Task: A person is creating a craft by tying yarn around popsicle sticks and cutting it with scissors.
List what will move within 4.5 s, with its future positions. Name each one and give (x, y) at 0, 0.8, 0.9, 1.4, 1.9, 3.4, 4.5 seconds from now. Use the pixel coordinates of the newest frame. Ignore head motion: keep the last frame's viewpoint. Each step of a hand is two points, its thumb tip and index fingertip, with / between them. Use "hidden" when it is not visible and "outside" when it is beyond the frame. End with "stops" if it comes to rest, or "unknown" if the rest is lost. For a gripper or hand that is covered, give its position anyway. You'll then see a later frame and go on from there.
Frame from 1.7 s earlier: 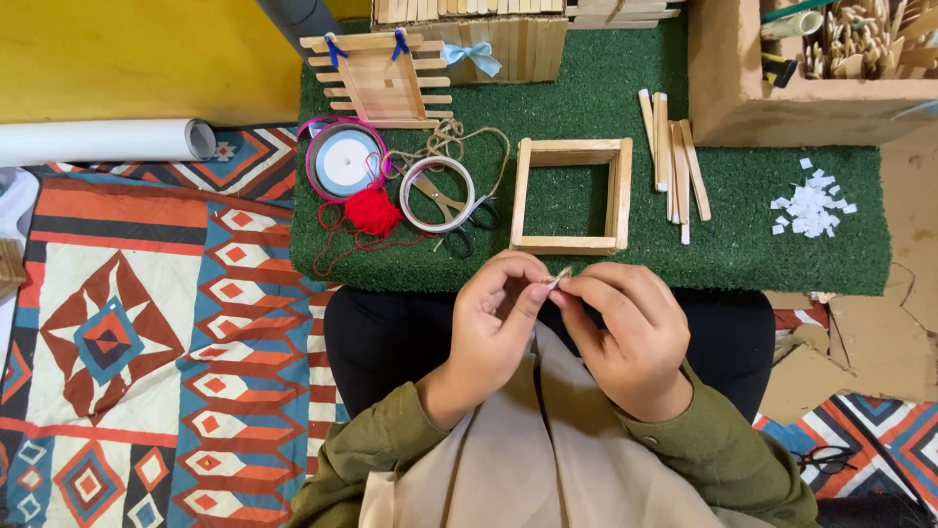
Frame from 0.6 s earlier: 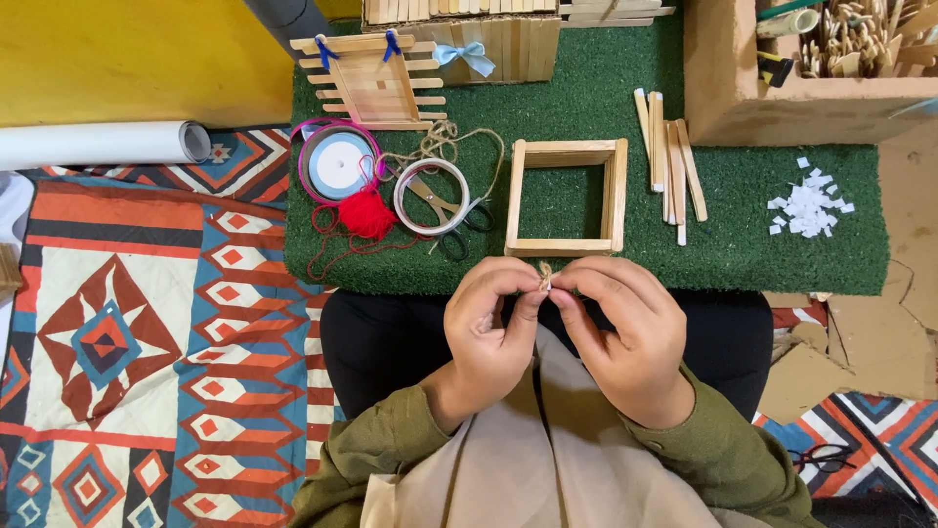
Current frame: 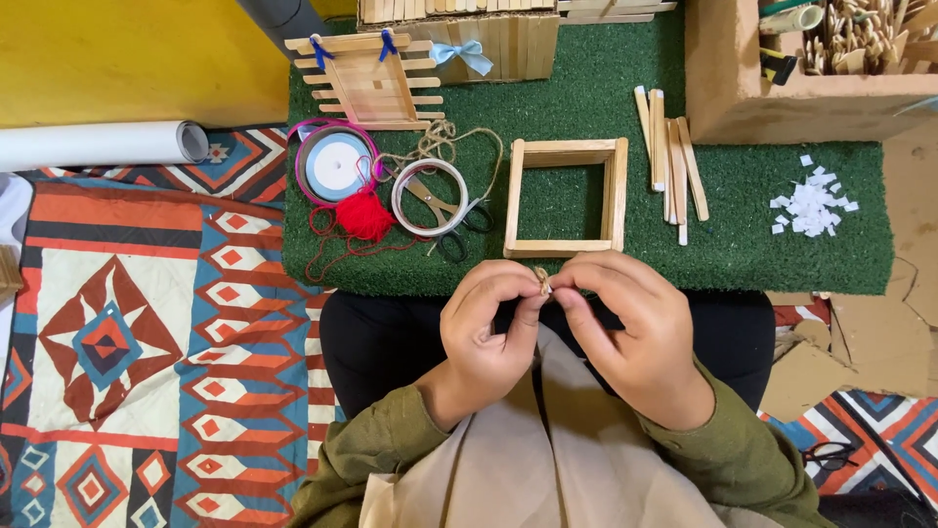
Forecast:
left hand: (545, 283)/(544, 291) (555, 289)/(548, 295) (556, 288)/(549, 296) (552, 291)/(548, 296) (551, 299)/(544, 269) (547, 282)/(544, 283) (558, 297)/(551, 305)

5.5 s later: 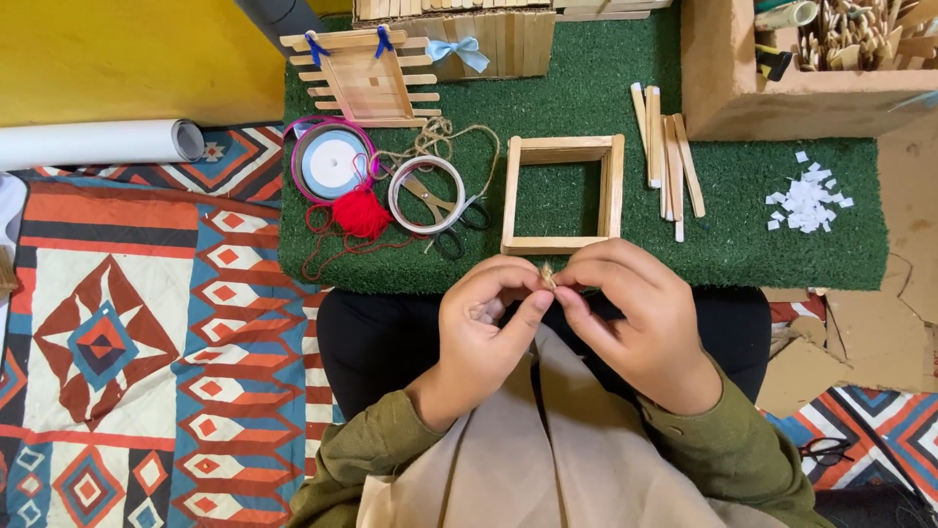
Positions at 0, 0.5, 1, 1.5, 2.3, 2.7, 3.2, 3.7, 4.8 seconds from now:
right hand: (558, 281)/(557, 282) (555, 280)/(547, 279) (559, 281)/(553, 280) (569, 278)/(560, 283) (562, 279)/(553, 279) (567, 287)/(557, 298) (564, 281)/(558, 284) (560, 279)/(554, 281) (572, 296)/(561, 292)

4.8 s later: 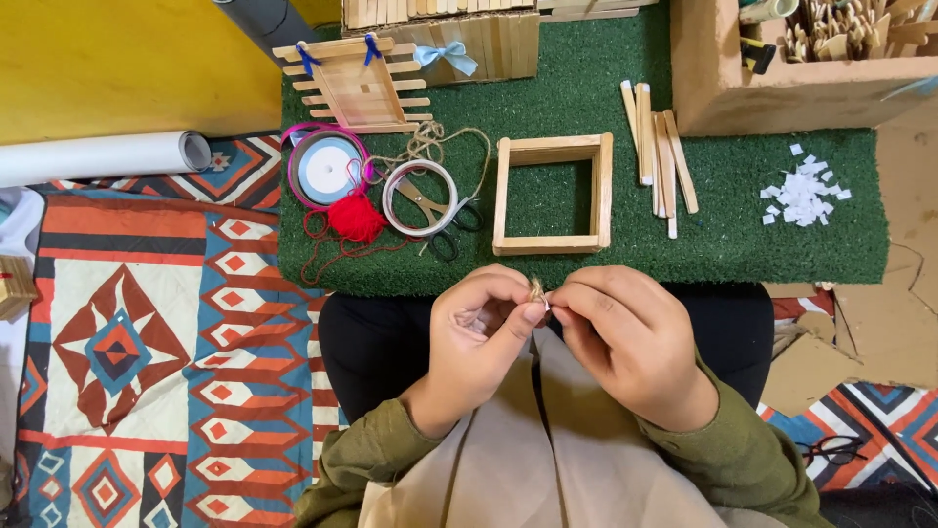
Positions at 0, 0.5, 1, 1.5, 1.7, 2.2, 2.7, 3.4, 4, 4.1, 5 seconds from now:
small jute twine bow: (538, 292) (538, 295) (546, 289) (543, 290) (541, 287) (546, 292) (533, 283) (551, 297) (550, 273) (547, 269) (589, 238)
left hand: (542, 303)/(533, 307) (546, 307)/(537, 315) (568, 312)/(552, 299) (551, 299)/(546, 301) (552, 298)/(547, 300) (550, 301)/(542, 300) (540, 303)/(528, 292) (547, 303)/(552, 296) (534, 279)/(539, 269) (544, 274)/(541, 277) (543, 270)/(574, 237)
right hand: (561, 298)/(551, 294) (562, 298)/(553, 300) (559, 286)/(556, 283) (563, 286)/(557, 289) (563, 282)/(554, 282) (570, 287)/(563, 298) (550, 292)/(539, 291) (562, 294)/(552, 310) (562, 272)/(566, 272) (552, 275)/(559, 273) (608, 244)/(616, 231)

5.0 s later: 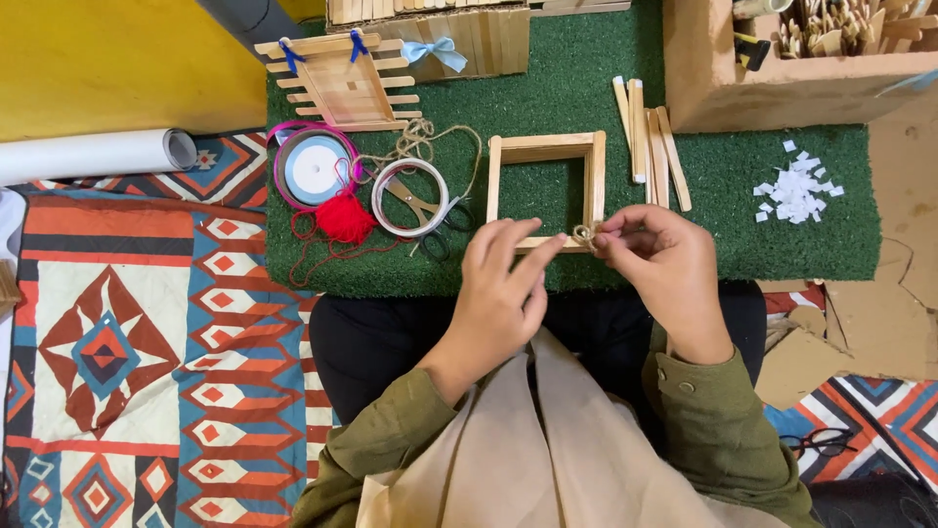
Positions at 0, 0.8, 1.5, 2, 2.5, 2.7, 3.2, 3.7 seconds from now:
small jute twine bow: (583, 235) (592, 234) (560, 267) (559, 255) (551, 246) (549, 247) (543, 252) (545, 257)
left hand: (536, 268)/(567, 235) (541, 269)/(575, 236) (562, 278)/(561, 278) (553, 265)/(556, 268) (540, 252)/(542, 254) (540, 253)/(545, 257) (544, 267)/(544, 267) (540, 263)/(539, 266)
right hand: (602, 241)/(610, 228) (607, 241)/(611, 234) (578, 277)/(567, 279) (569, 257)/(564, 259) (559, 245)/(551, 254) (557, 253)/(551, 255) (556, 257)/(554, 256) (551, 262)/(555, 259)

